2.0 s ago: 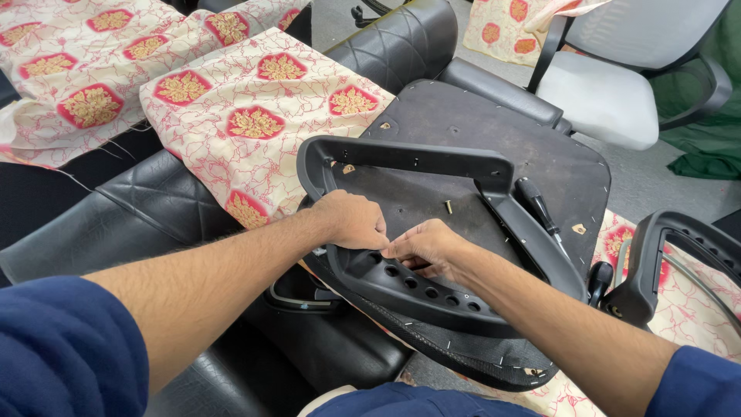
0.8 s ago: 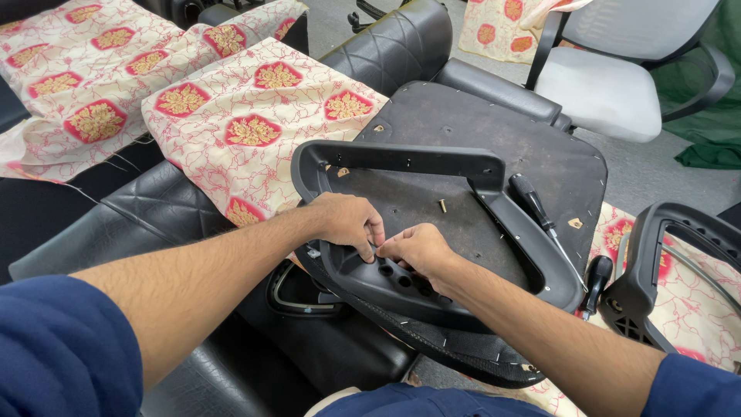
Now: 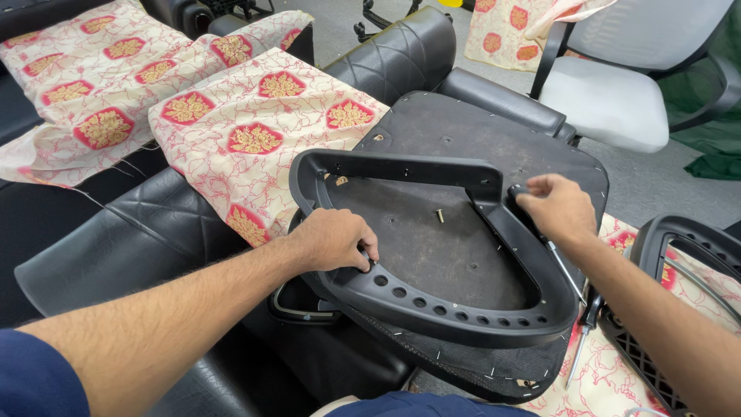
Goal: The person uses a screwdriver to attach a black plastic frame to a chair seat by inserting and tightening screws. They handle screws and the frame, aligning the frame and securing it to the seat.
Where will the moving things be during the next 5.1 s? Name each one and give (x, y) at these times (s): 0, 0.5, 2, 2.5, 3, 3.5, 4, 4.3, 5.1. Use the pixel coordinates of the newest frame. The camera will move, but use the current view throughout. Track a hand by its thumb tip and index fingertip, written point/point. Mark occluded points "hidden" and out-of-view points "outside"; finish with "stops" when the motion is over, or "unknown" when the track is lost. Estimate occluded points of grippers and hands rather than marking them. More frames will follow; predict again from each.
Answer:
black-handled screwdriver: (542, 227) (561, 185) (403, 186) (403, 189) (406, 191) (409, 191) (420, 186) (414, 182) (404, 185)
right hand: (519, 198)/(531, 187) (548, 164)/(550, 161) (397, 193)/(407, 175) (395, 199)/(406, 177) (396, 204)/(407, 175) (396, 202)/(397, 190) (408, 189)/(410, 184) (398, 193)/(403, 184) (393, 207)/(385, 191)

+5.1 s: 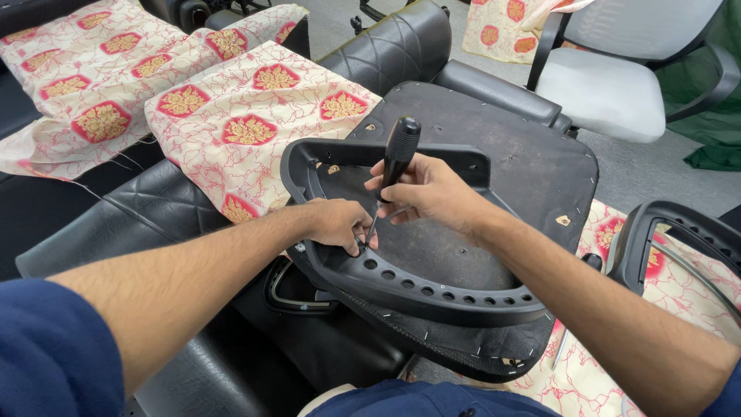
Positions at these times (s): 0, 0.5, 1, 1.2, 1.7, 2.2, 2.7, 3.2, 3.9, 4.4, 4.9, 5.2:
black-handled screwdriver: (393, 169) (388, 168) (379, 162) (381, 159) (367, 157) (362, 170) (367, 173) (385, 173) (369, 171) (379, 170) (376, 166) (371, 169)
right hand: (384, 193)/(377, 178) (374, 191)/(377, 176) (364, 184)/(376, 170) (364, 179)/(371, 168) (353, 182)/(363, 163) (352, 196)/(351, 189) (362, 198)/(351, 189) (364, 193)/(371, 186) (357, 195)/(364, 177) (369, 194)/(374, 183) (373, 185)/(367, 175) (361, 196)/(368, 181)

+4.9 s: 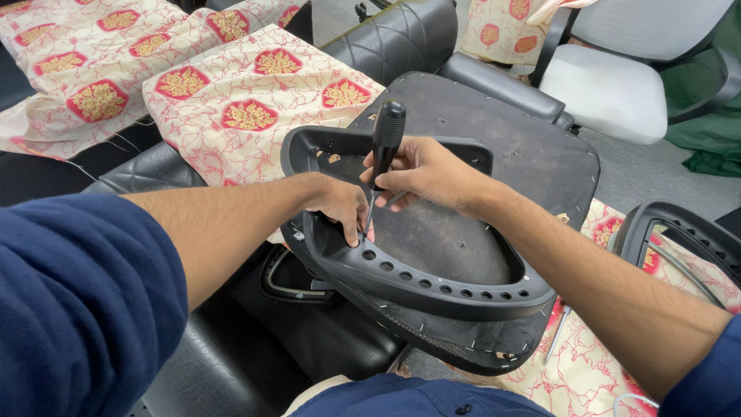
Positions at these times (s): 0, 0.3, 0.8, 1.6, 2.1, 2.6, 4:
black-handled screwdriver: (382, 158) (377, 161) (380, 163) (368, 161) (373, 158) (369, 156) (370, 149)
left hand: (351, 246)/(363, 239) (353, 249)/(369, 245) (352, 246)/(363, 240) (352, 247)/(369, 242) (352, 247)/(366, 241) (354, 244)/(373, 237) (349, 236)/(354, 221)
right hand: (378, 177)/(372, 166) (365, 187)/(373, 172) (372, 187)/(362, 176) (365, 186)/(356, 174) (365, 183)/(362, 173) (371, 179)/(363, 172) (365, 176)/(379, 176)

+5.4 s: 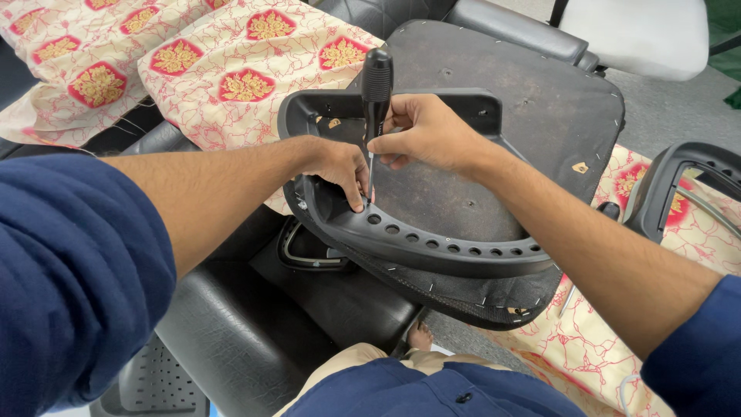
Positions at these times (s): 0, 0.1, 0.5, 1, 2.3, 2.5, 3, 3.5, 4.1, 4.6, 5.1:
black plastic armrest frame: (412, 246) (411, 245) (412, 246) (409, 249) (409, 250) (411, 248) (412, 248) (420, 259) stops
black-handled screwdriver: (375, 114) (373, 113) (374, 116) (386, 118) (378, 124) (379, 123) (388, 118) (557, 119) (519, 145) stops
left hand: (355, 211)/(362, 198) (355, 212)/(362, 199) (355, 214)/(369, 206) (357, 217)/(367, 212) (359, 217)/(364, 212) (359, 216)/(365, 205) (361, 215)/(371, 207) (421, 234)/(420, 230) (481, 198)/(474, 189) (487, 183)/(480, 181) (459, 177)/(451, 189)
right hand: (372, 145)/(376, 140) (374, 146)/(369, 137) (372, 152)/(380, 144) (378, 148)/(378, 137) (372, 153)/(379, 139) (372, 155)/(369, 138) (375, 150)/(381, 135) (534, 113)/(537, 121) (519, 140)/(529, 136) (533, 164)/(533, 162) (473, 178)/(467, 170)

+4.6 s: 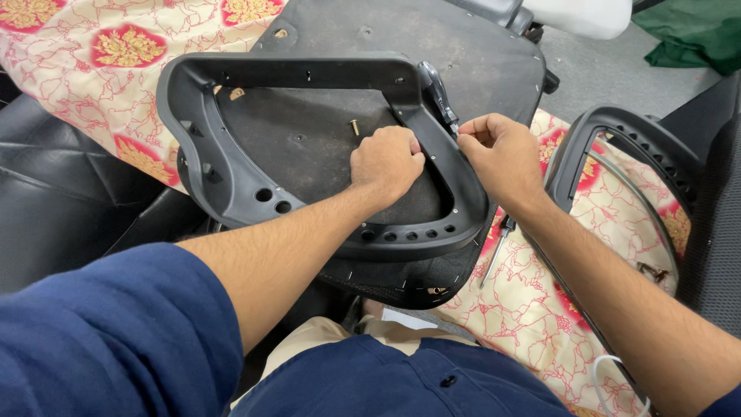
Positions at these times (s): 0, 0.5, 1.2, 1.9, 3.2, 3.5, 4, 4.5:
black plastic armrest frame: (353, 241) (353, 241) (353, 241) (328, 241) (362, 257) (370, 265) stops
small silver screw: hidden (392, 145) (349, 194) hidden (339, 186) (279, 161) (253, 179) (246, 181)
left hand: (422, 157)/(415, 154) (390, 151)/(384, 164) (320, 138)/(320, 144) (266, 102)/(268, 88) (223, 131)/(214, 121) (224, 117)/(235, 127) (226, 126)/(238, 134) (227, 126)/(239, 132)
right hand: (465, 137)/(466, 135) (404, 152)/(399, 144) (352, 180)/(352, 185) (363, 216)/(369, 215) (343, 187)/(347, 189) (283, 159)/(287, 164) (258, 179)/(273, 176) (251, 178)/(260, 177)

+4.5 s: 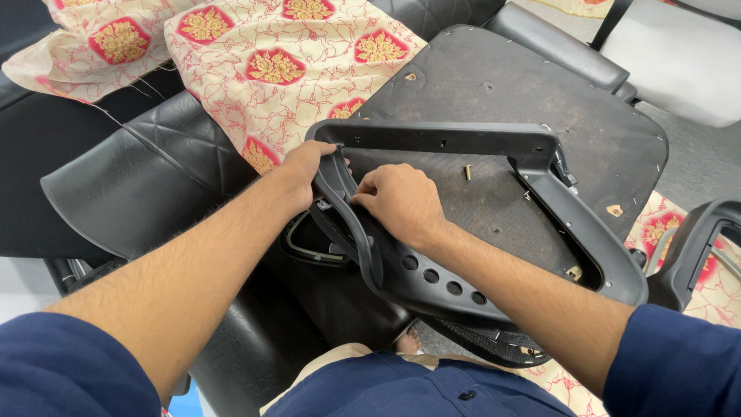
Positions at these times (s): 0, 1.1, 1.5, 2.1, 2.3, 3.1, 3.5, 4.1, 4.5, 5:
black plastic armrest frame: (452, 298) (450, 297) (450, 296) (451, 293) (451, 292) (452, 290) (453, 290) (451, 290) (471, 297) (472, 303)
black-handled screwdriver: (565, 171) (565, 171) (565, 171) (565, 171) (565, 171) (565, 171) (565, 171) (565, 171) (565, 171) (590, 165)
small silver screw: (350, 200) (350, 196) (353, 194) (359, 188) (355, 189) (354, 188) (355, 187) (360, 187) (358, 187) hidden
left hand: (331, 146)/(338, 152) (331, 147)/(340, 154) (332, 145)/(340, 151) (333, 145)/(342, 152) (333, 145)/(341, 152) (333, 144)/(341, 152) (334, 144)/(342, 153) (335, 145)/(342, 152) (340, 161)/(340, 157) (352, 193)/(341, 182)
right hand: (355, 199)/(361, 198) (358, 198)/(357, 194) (360, 193)/(360, 191) (364, 187)/(367, 182) (360, 189)/(366, 184) (359, 188)/(365, 188) (359, 186)/(365, 187) (366, 178)/(367, 186) (565, 141)/(570, 137) (568, 147)/(579, 139)

